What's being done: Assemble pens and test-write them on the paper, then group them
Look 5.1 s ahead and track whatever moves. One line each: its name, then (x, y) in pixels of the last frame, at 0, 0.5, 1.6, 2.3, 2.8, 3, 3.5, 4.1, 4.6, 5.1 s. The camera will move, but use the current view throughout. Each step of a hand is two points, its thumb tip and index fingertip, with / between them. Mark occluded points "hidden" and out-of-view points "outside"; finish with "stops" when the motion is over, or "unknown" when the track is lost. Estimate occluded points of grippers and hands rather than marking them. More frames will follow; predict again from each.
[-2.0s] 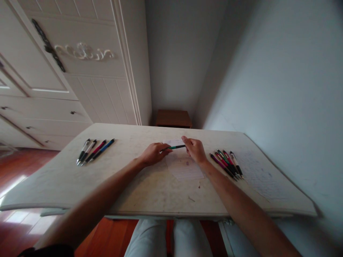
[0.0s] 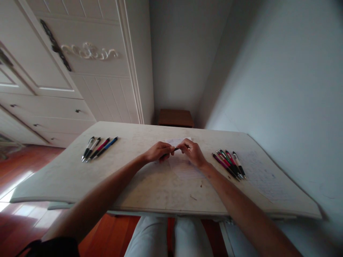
left hand: (175, 148)/(172, 155) (174, 150)/(170, 154) (173, 151)/(169, 154) (170, 151)/(170, 149) (168, 151)/(169, 149) (167, 150)/(168, 147) (168, 145)/(168, 143) (172, 144)/(169, 147) (172, 148)/(170, 143) (172, 146)/(167, 144)
right hand: (177, 145)/(181, 150) (178, 144)/(181, 152) (180, 143)/(181, 151) (184, 145)/(184, 144) (184, 149)/(180, 147) (184, 148)/(180, 147) (180, 148)/(179, 145) (178, 149)/(178, 149) (181, 146)/(181, 145) (181, 146)/(184, 146)

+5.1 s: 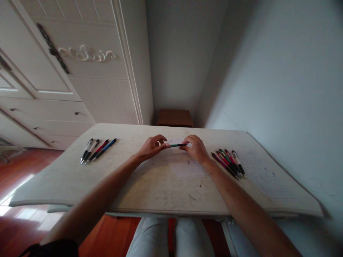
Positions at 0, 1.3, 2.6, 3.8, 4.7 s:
green pen barrel: (174, 146) (169, 142) (170, 140) (169, 142) (163, 142)
black pen grip section: hidden hidden hidden (186, 140) (193, 138)
left hand: (170, 146)/(166, 144) (164, 137)/(161, 148) (169, 144)/(166, 139) (166, 142)/(162, 144) (161, 142)/(159, 140)
right hand: (180, 146)/(183, 146) (179, 142)/(182, 143) (181, 142)/(182, 143) (185, 142)/(185, 141) (190, 141)/(189, 139)

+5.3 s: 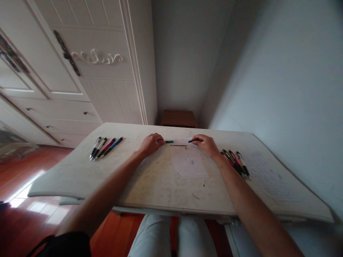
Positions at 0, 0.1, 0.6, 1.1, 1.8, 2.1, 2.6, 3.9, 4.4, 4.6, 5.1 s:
left hand: (164, 142)/(163, 142) (165, 143)/(164, 143) (170, 146)/(173, 143) (170, 146)/(174, 144) (171, 146)/(173, 146) (170, 146)/(173, 146) (169, 147)/(173, 146) (167, 147)/(170, 146) (161, 137)/(165, 135) (164, 140)/(165, 138) (168, 150)/(169, 148)
right hand: (193, 142)/(191, 140) (193, 142)/(191, 140) (192, 142)/(189, 140) (185, 145)/(182, 143) (181, 150)/(180, 144) (182, 149)/(181, 145) (182, 148)/(182, 145) (190, 138)/(188, 140) (197, 134)/(195, 135) (195, 136)/(194, 136) (185, 144)/(184, 142)

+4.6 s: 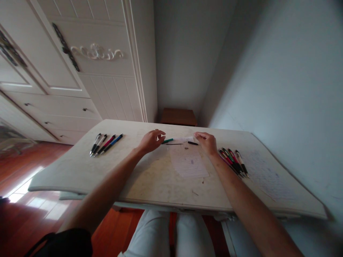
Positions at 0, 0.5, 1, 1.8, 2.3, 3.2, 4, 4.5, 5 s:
thin ink refill: (175, 144) (175, 144) (174, 145) (173, 146) (172, 147) (177, 137) stops
left hand: (164, 137)/(166, 135) (168, 148)/(169, 146) (165, 145)/(165, 146) (161, 137)/(162, 138) (164, 142)/(164, 143) (168, 139)/(169, 139) (169, 139)/(170, 139) (170, 141)/(170, 142) (167, 139)/(169, 141)
right hand: (195, 134)/(194, 134) (185, 142)/(184, 140) (181, 149)/(180, 146) (179, 147)/(178, 144) (177, 146)/(175, 146) (184, 139)/(183, 141) (184, 140)/(183, 142) (183, 140)/(182, 143) (188, 133)/(185, 130)

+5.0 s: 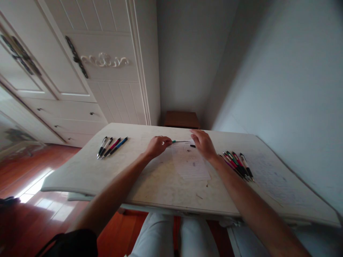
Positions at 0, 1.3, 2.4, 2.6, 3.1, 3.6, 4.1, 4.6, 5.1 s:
green pen barrel: (173, 142) (173, 142) (173, 142) (173, 142) (173, 142) (173, 142) (173, 142) (168, 141) (169, 136)
thin ink refill: (181, 141) (179, 141) (179, 140) (180, 140) (180, 142) (180, 143) (182, 138) (189, 138) (189, 137)
left hand: (171, 142)/(172, 144) (168, 140)/(169, 141) (169, 139)/(170, 140) (170, 140)/(171, 141) (172, 143)/(173, 142) (173, 144)/(174, 141) (172, 145)/(169, 134) (166, 141)/(166, 140) (168, 139)/(165, 137)
right hand: (192, 136)/(189, 133) (189, 140)/(188, 141) (189, 141)/(188, 138) (188, 141)/(187, 139) (186, 143)/(183, 141) (185, 143)/(183, 142) (189, 140)/(188, 137) (194, 139)/(193, 136) (194, 138)/(194, 136)

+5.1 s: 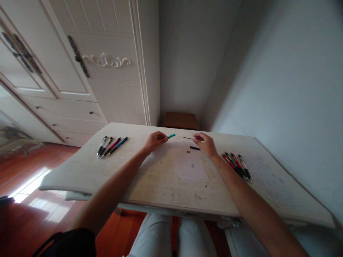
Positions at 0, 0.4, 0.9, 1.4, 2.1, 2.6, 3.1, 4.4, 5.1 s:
green pen barrel: (169, 136) (170, 139) (171, 140) (175, 144) stops
thin ink refill: (188, 138) (186, 141) (185, 140) (184, 144) stops
left hand: (168, 139)/(165, 138) (166, 141)/(165, 139) (167, 142)/(166, 140) (171, 145)/(170, 144) (172, 144)/(171, 143) (172, 142)/(170, 140) (174, 146)/(173, 145) stops
right hand: (193, 139)/(193, 137) (191, 141)/(191, 139) (192, 142)/(190, 139) (187, 145)/(186, 142) (188, 144)/(187, 140) (188, 144)/(187, 141) (187, 143)/(188, 141) (184, 146)/(184, 144) (185, 144)/(184, 142)

